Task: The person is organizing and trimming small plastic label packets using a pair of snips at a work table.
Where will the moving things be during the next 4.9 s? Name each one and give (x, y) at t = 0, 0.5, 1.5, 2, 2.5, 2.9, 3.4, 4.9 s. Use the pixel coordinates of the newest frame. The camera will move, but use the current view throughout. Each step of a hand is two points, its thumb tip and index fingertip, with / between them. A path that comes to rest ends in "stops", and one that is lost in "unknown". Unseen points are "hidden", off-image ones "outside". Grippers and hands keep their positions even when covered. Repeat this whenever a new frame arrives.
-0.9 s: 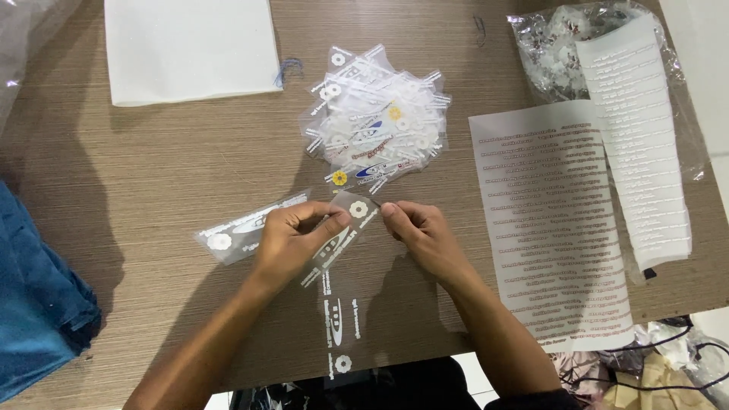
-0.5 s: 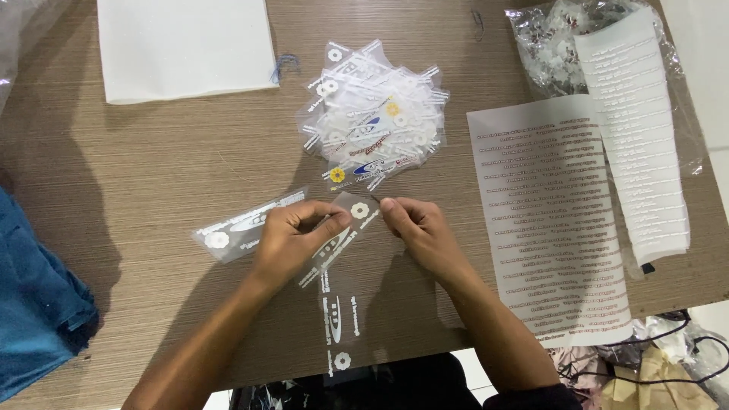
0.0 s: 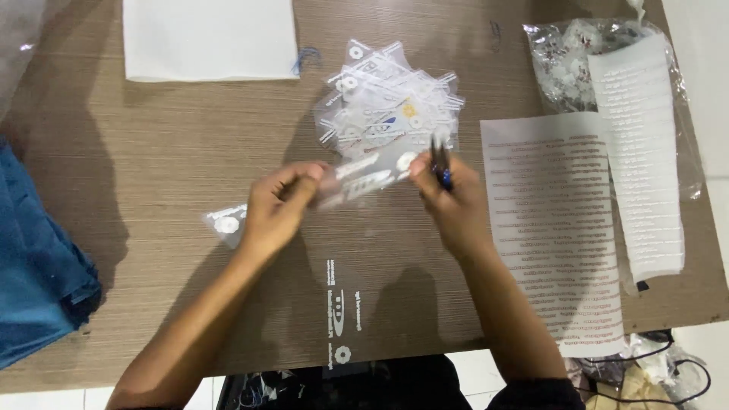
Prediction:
small dark thread snips: (441, 164) (429, 191) (417, 204) (435, 191) (441, 182) (400, 214) (394, 202) (380, 211)
clear plastic label with white print: (370, 174) (395, 127) stops
clear plastic label with white print: (343, 313) (343, 313) (369, 205) (378, 208) (372, 207) (344, 263) (340, 249) (343, 250)
left hand: (315, 171)/(322, 167) (287, 155)/(290, 142) (366, 217)/(363, 196) (374, 219)/(374, 208) (325, 176)/(361, 194) (346, 191)/(342, 214) (363, 207)/(365, 208) (362, 211)/(367, 211)
right hand: (412, 165)/(414, 177) (388, 186)/(400, 191) (382, 197)/(393, 170) (397, 185)/(397, 190) (407, 181)/(407, 186) (362, 225)/(370, 220) (405, 193)/(384, 221) (382, 207)/(393, 238)

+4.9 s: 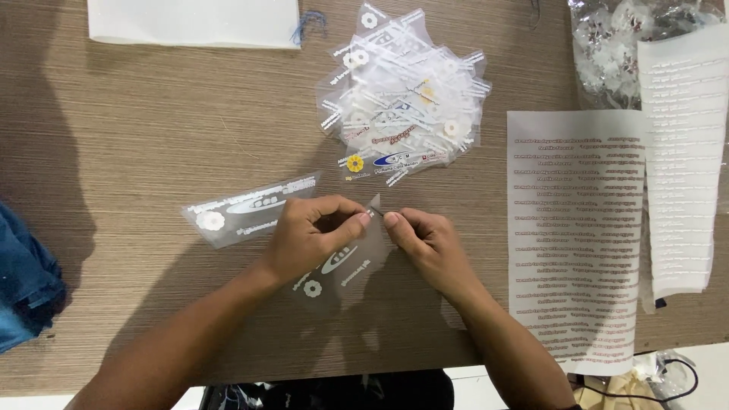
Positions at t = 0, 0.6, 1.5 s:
small dark thread snips: (386, 218) (388, 218) (445, 201)
clear plastic label with white print: (341, 257) (343, 259) (365, 240)
left hand: (366, 219)/(371, 218) (370, 218)/(374, 219) (286, 226)/(286, 174)
right hand: (389, 214)/(398, 250) (389, 221)/(392, 244) (424, 190)/(424, 200)

